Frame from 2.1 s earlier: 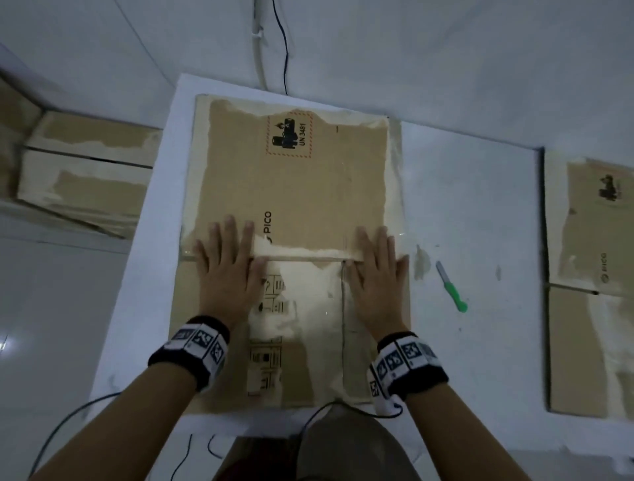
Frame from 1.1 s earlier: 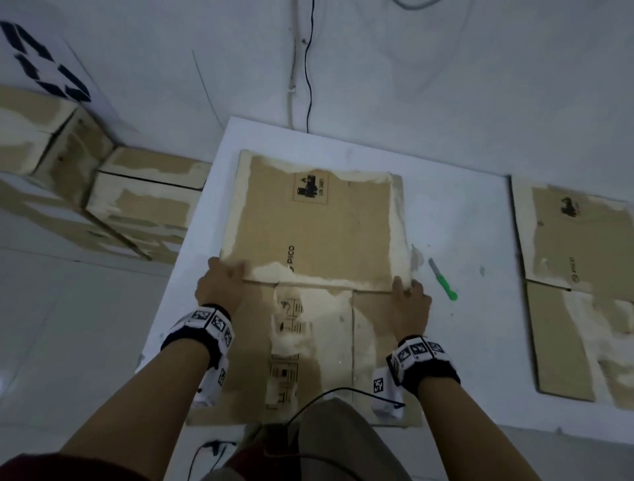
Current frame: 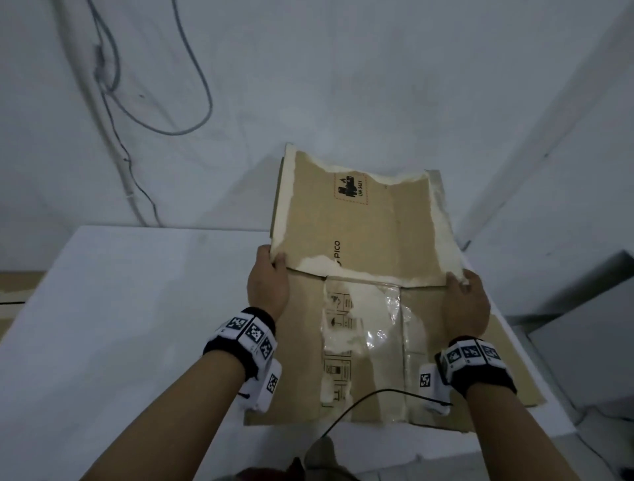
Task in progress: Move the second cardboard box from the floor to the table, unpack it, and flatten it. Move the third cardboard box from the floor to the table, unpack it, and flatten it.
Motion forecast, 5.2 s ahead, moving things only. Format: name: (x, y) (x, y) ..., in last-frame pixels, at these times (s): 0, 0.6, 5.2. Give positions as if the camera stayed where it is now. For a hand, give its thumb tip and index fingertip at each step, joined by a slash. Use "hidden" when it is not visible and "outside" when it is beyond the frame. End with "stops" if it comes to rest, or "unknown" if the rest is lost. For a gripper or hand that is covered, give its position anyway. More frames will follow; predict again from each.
flattened cardboard box: (367, 286) (423, 323) hidden
taped cardboard box: (14, 298) hidden outside
left hand: (280, 252)/(279, 254) (373, 301)/(366, 302) outside
right hand: (454, 274)/(462, 271) (499, 298)/(501, 298) (43, 291)/(53, 304)

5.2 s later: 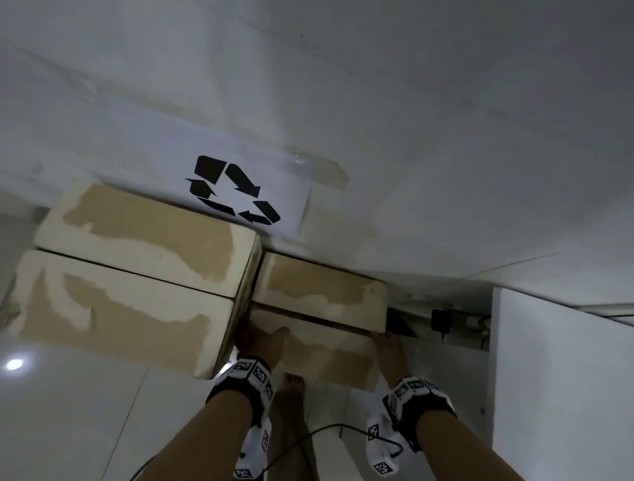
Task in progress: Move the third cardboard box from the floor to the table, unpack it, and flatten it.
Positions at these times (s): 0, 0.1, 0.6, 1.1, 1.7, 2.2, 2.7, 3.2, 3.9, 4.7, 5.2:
taped cardboard box: (317, 322) (318, 324) (326, 332) (345, 420) outside outside outside outside outside outside outside
left hand: (286, 330)/(238, 325) (288, 327)/(239, 323) (294, 327)/(258, 325) (269, 405)/(247, 385) outside outside outside outside outside outside outside
right hand: (379, 323)/(377, 332) (409, 325)/(385, 329) (384, 336)/(390, 343) (448, 409)/(465, 405) outside outside outside outside outside outside outside

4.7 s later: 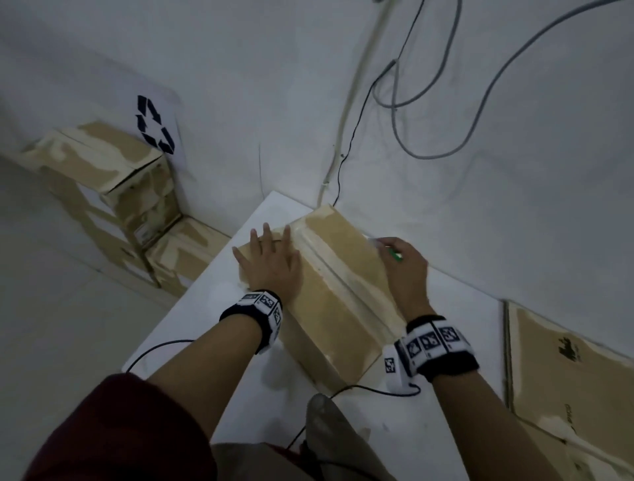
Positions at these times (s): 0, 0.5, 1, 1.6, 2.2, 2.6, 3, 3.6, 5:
green utility knife: (392, 252) (315, 232) (307, 237) (341, 280) (391, 334) (391, 334) (397, 344) (413, 338) (398, 345)
left hand: (296, 250)/(285, 224) (295, 249)/(285, 226) (295, 249)/(284, 226) (294, 250)/(285, 228) (294, 251)/(285, 230) (373, 333)/(370, 321) (377, 341)/(374, 326) (394, 355)/(380, 329) (386, 374)/(385, 331)
right hand: (375, 243)/(373, 245) (305, 227)/(302, 224) (304, 232)/(300, 229) (348, 281)/(340, 279) (404, 337)/(390, 329) (399, 336)/(388, 331) (404, 346)/(392, 341) (425, 348)/(413, 343) (405, 346)/(396, 346)

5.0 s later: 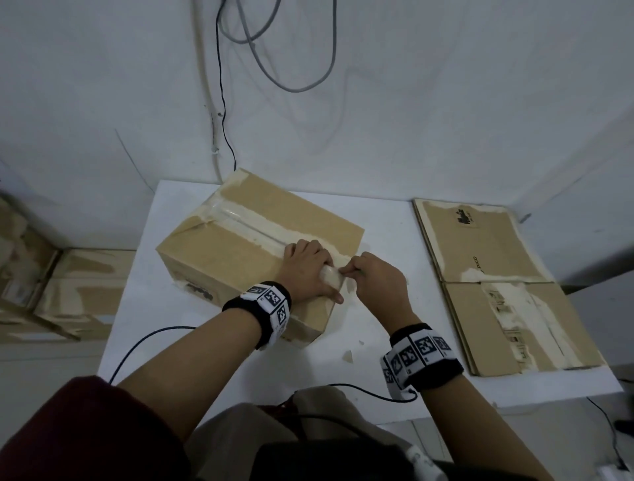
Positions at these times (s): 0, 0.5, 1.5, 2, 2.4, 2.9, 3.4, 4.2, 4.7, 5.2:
taped cardboard box: (260, 250) (255, 251) (257, 255) (248, 254) (239, 252) (241, 249) (236, 250) stops
green utility knife: (346, 273) (372, 275) (357, 286) (355, 280) (330, 285) (331, 285) (324, 288) (326, 298) (304, 307) (304, 298)
left hand: (345, 301)/(330, 267) (344, 296)/(332, 263) (350, 294)/(332, 268) (310, 298)/(293, 282) (281, 291)/(286, 297) (294, 286)/(287, 285) (289, 288)/(274, 265) (281, 275)/(264, 262) (285, 276)/(261, 254) (280, 277)/(270, 243)
right hand: (351, 271)/(344, 274) (366, 267)/(360, 262) (356, 286)/(352, 286) (351, 272)/(347, 274) (323, 276)/(324, 284) (324, 277)/(324, 285) (321, 282)/(313, 280) (318, 291)/(313, 289) (291, 300)/(294, 308) (294, 292)/(295, 299)

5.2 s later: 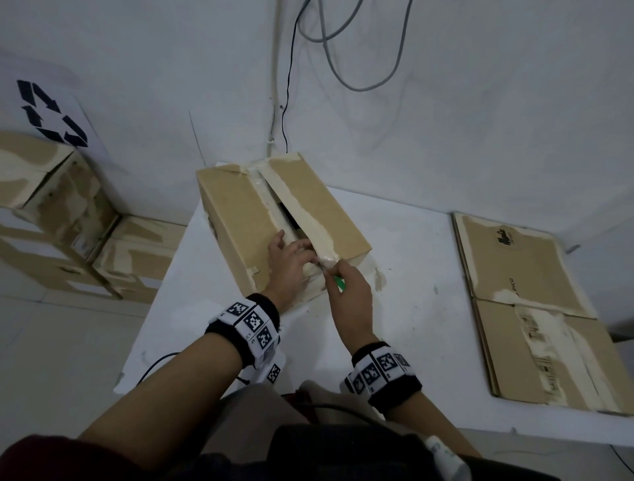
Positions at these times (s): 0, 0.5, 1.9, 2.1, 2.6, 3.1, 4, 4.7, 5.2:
taped cardboard box: (281, 226) (284, 227) (322, 277) (322, 277) (321, 275) (320, 269) (320, 267) stops
green utility knife: (338, 282) (341, 287) (402, 261) (411, 269) (405, 273) (417, 282) (426, 286) (415, 285) (412, 283)
left hand: (319, 256)/(315, 224) (317, 241)/(324, 266) (356, 308)/(338, 268) (366, 320)/(354, 272) (366, 316)/(358, 270) (362, 310)/(357, 265) (387, 322)/(372, 276) (388, 324)/(380, 278) (384, 321)/(379, 276)
right hand: (328, 274)/(330, 281) (336, 277)/(332, 283) (399, 264)/(398, 260) (405, 266)/(403, 263) (394, 275)/(385, 280) (408, 279)/(395, 281) (418, 284)/(407, 284) (406, 283)/(396, 283) (415, 280)/(401, 282)

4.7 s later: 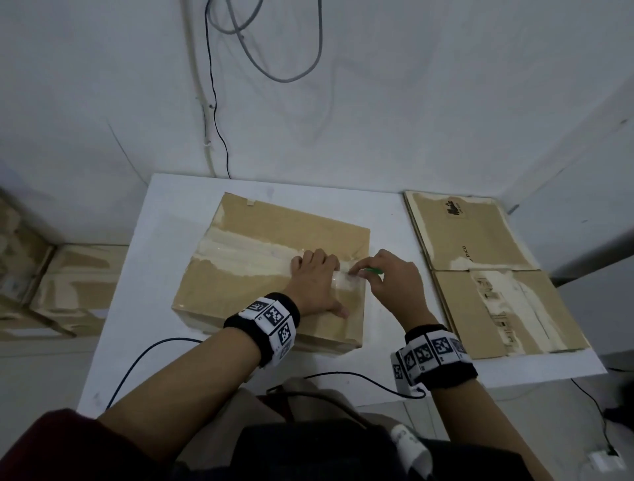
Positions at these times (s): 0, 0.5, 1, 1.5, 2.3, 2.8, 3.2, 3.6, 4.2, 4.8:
taped cardboard box: (275, 270) (273, 267) (270, 267) (268, 266) (266, 262) (266, 264) (266, 263) (265, 239) (264, 254) (262, 253)
green utility knife: (371, 271) (368, 269) (370, 272) (370, 272) (395, 262) (378, 274) (369, 283) (372, 270) (364, 252) (366, 244)
left hand: (351, 314)/(337, 270) (346, 312)/(336, 268) (341, 309)/(329, 268) (341, 309)/(331, 265) (351, 307)/(340, 265) (352, 306)/(344, 263) (352, 305)/(345, 262) (341, 261)/(348, 236) (319, 313)/(318, 278) (335, 219)/(335, 221)
right hand: (363, 270)/(353, 272) (371, 266)/(358, 270) (366, 268)/(354, 269) (369, 270)/(360, 271) (388, 260)/(383, 257) (361, 270)/(358, 269) (362, 287)/(356, 280) (375, 271)/(372, 267) (364, 248)/(360, 251) (351, 236)/(353, 241)

